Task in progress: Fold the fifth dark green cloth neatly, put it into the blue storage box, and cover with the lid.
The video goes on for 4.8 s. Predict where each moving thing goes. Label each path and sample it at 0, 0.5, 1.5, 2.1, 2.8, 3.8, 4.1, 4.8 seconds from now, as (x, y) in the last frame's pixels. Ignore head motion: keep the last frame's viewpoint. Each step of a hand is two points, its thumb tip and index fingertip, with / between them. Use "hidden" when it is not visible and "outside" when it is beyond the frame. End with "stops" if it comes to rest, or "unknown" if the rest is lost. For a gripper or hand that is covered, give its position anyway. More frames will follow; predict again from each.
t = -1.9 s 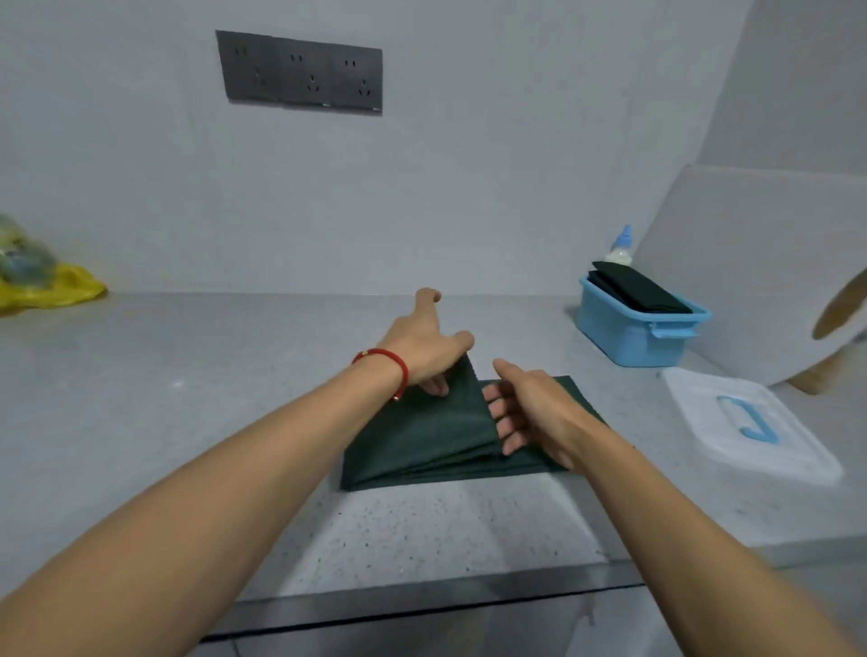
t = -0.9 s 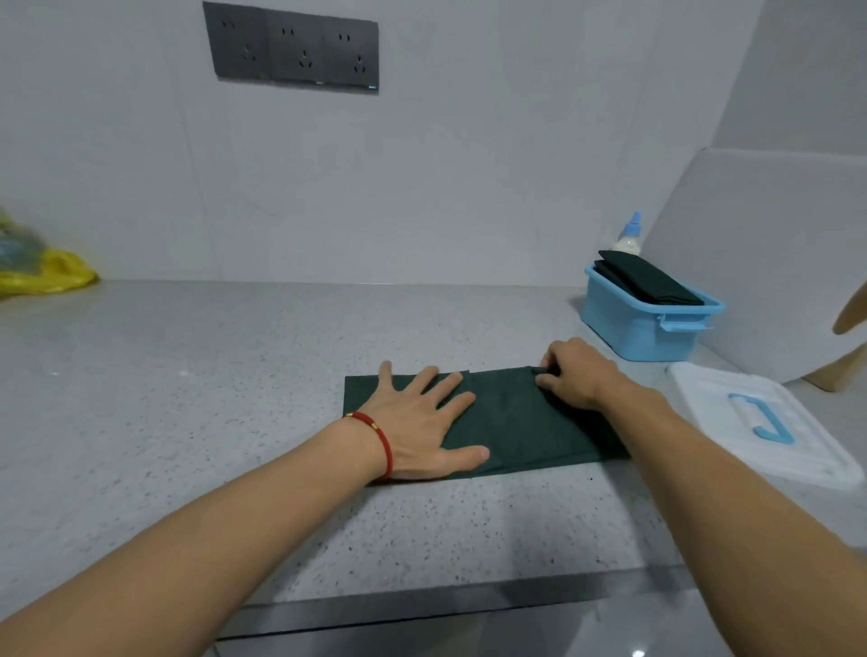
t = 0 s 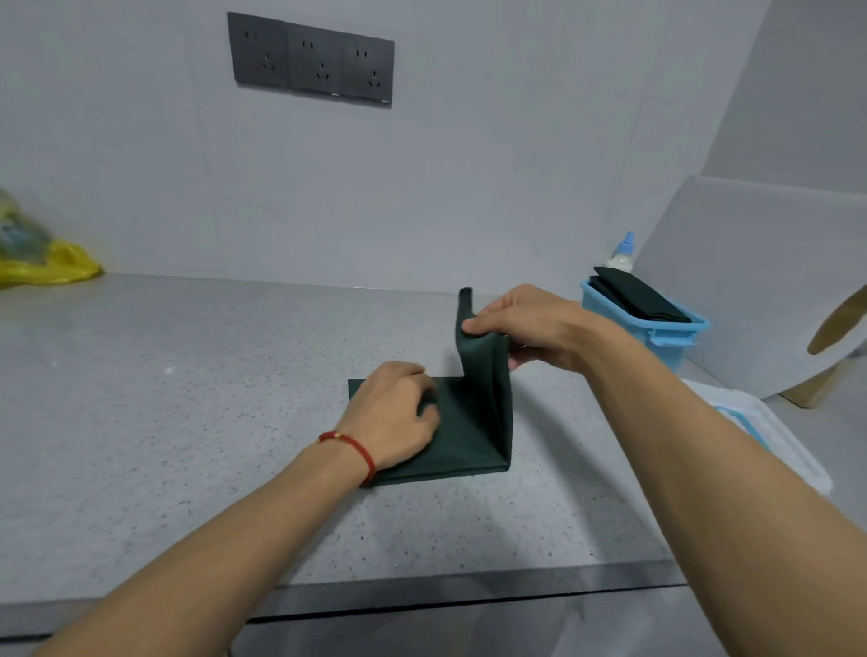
dark green cloth: (461, 413) (430, 425) (405, 430) (417, 430) (410, 425) (436, 400) (439, 420) (431, 428)
left hand: (434, 401)/(436, 385) (390, 441)/(378, 387) (366, 393)/(347, 361) (410, 413)/(387, 376) (363, 407)/(363, 384) (385, 397)/(389, 370) (372, 399)/(387, 401) (370, 379)/(398, 386)
right hand: (465, 329)/(474, 343) (442, 383)/(437, 369) (406, 416)/(420, 377) (431, 407)/(443, 374) (432, 407)/(453, 368) (492, 401)/(480, 376) (504, 405)/(492, 408) (503, 416)/(479, 422)

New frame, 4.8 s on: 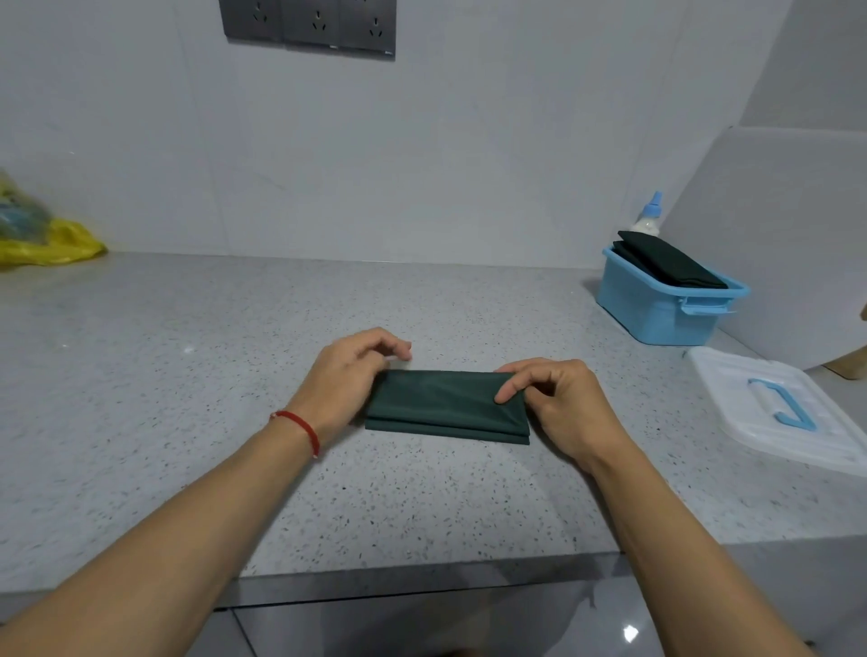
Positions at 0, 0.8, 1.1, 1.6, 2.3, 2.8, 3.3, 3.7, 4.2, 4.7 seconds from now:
dark green cloth: (447, 405) (448, 408) (466, 406) (461, 400) (461, 400) (461, 400) (457, 397) (455, 415) (482, 272) (484, 285)
blue storage box: (667, 306) (667, 306) (667, 306) (661, 293) (485, 331) stops
left hand: (382, 354)/(412, 362) (420, 399)/(418, 356) (431, 389)/(417, 344) (428, 371)/(419, 335) (420, 360)/(403, 295) (439, 287)/(444, 299) (394, 340)/(400, 320) (396, 401)/(389, 379) (423, 257)/(430, 255) (432, 291)/(434, 288)
right hand: (524, 392)/(499, 399) (475, 396)/(480, 365) (519, 359)/(528, 333) (644, 312)/(651, 284) (544, 320)/(547, 311) (540, 292)/(528, 295) (504, 373)/(508, 359) (507, 404)/(523, 384) (528, 275)/(532, 273) (529, 299)/(528, 276)

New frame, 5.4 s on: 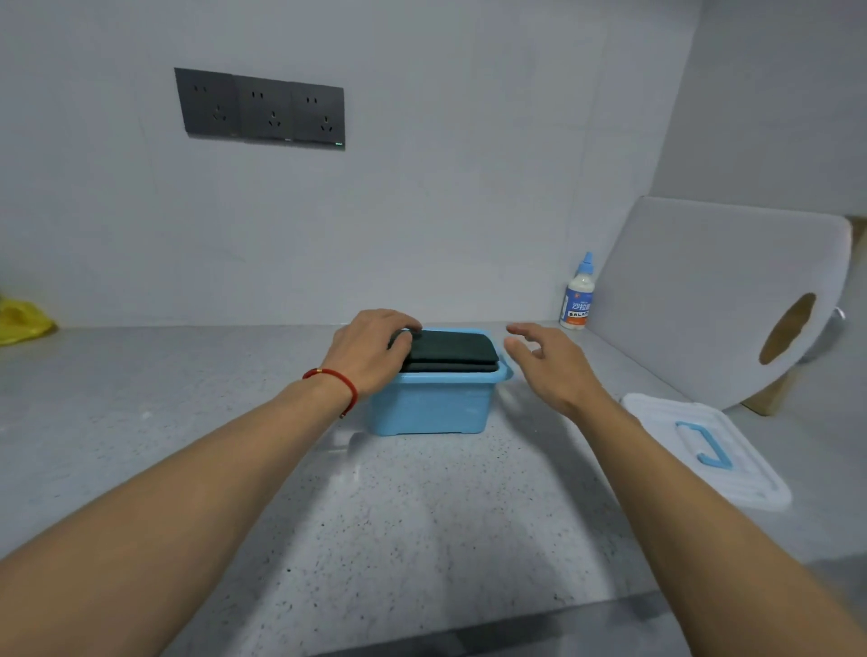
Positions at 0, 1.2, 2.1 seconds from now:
white lid with blue handle: (704, 447) (420, 341) (434, 355)
left hand: (404, 328)/(418, 325) (372, 322)/(371, 303) (385, 359)/(358, 361)
right hand: (508, 338)/(509, 326) (467, 361)/(447, 353) (490, 357)/(499, 352)

